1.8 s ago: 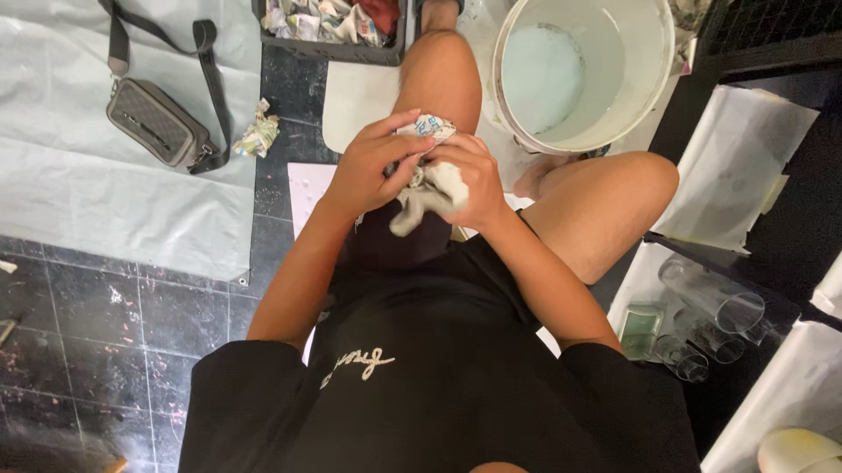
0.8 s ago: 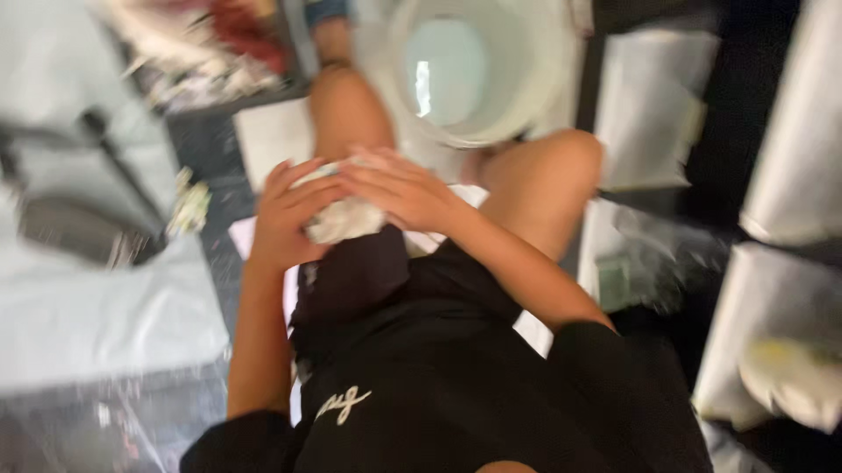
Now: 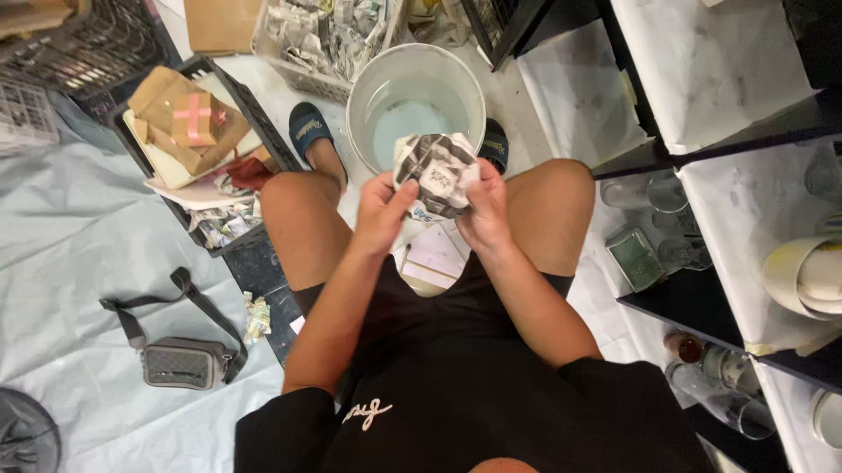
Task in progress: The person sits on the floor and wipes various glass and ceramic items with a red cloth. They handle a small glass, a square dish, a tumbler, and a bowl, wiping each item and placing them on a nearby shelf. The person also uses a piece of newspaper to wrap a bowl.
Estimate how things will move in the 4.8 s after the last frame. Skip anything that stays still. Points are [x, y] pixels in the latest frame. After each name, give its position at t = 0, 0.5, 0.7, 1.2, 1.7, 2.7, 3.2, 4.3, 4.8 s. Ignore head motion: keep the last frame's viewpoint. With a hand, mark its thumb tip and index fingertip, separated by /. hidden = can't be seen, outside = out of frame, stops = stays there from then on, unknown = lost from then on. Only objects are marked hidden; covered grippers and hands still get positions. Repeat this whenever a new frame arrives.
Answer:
glass bowl with crumpled newspaper: [435, 175] [469, 175] [477, 180] [577, 124] [659, 6] outside stops
left hand: [411, 184]/[423, 182] [430, 173]/[452, 169] [446, 168]/[463, 164] [496, 151]/[531, 161] [437, 172]/[457, 178] [445, 176]/[449, 170] [409, 129]/[410, 123] [356, 78]/[350, 80] [310, 27]/[310, 34]
right hand: [471, 186]/[461, 167] [489, 216]/[492, 191] [501, 204]/[506, 184] [618, 134]/[618, 139] [690, 0]/[715, 1] [508, 107]/[536, 52] [397, 99]/[400, 57] [355, 110]/[353, 80] [340, 118]/[334, 95]

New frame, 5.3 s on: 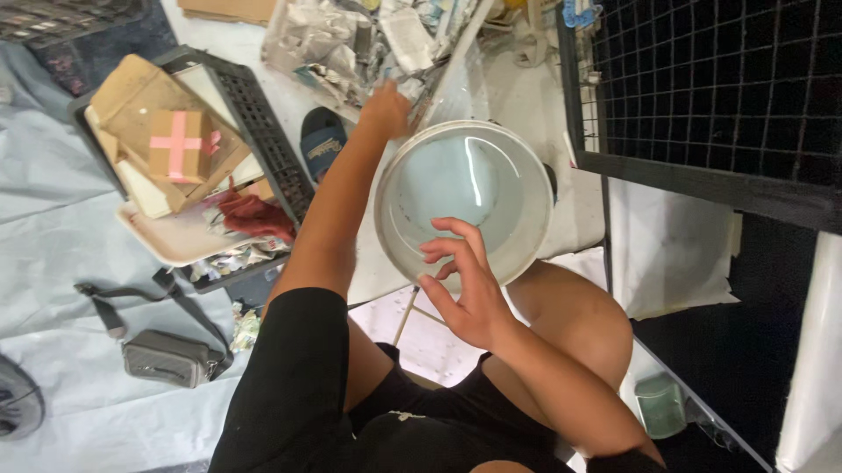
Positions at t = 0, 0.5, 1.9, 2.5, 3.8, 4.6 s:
newspaper sheet with blue stripe: hidden hidden [470, 343] [461, 361] [520, 401] [527, 413]
left hand: [396, 115]/[398, 108] [392, 100]/[387, 89] [402, 334]/[399, 331] [444, 396]/[439, 371] [454, 350]/[454, 338] [480, 363]/[484, 352]
right hand: [426, 281]/[426, 248] [428, 274]/[427, 249] [519, 349]/[512, 335] [487, 333]/[496, 326] [557, 437]/[615, 420] [610, 449]/[603, 435]

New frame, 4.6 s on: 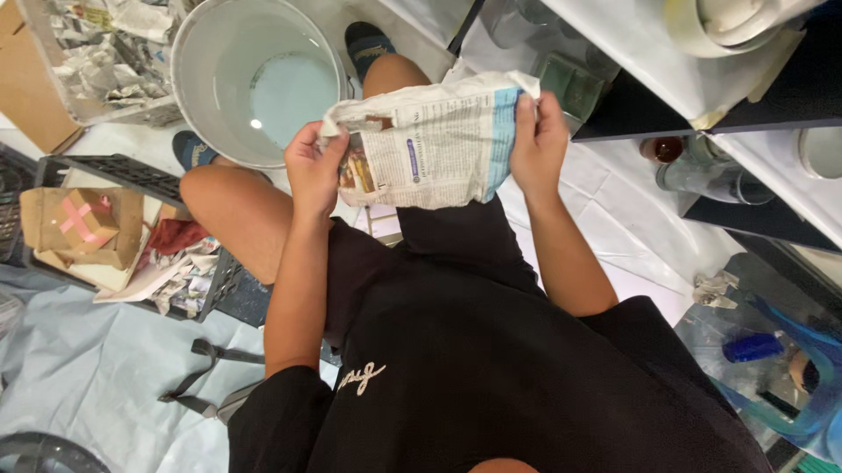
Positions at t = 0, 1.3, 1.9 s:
newspaper sheet with blue stripe: [428, 145] [433, 162] [430, 197]
left hand: [342, 136]/[344, 128] [371, 128]/[371, 141] [387, 139]/[385, 158]
right hand: [526, 100]/[515, 99] [661, 98]/[676, 95] [676, 78]/[686, 68]

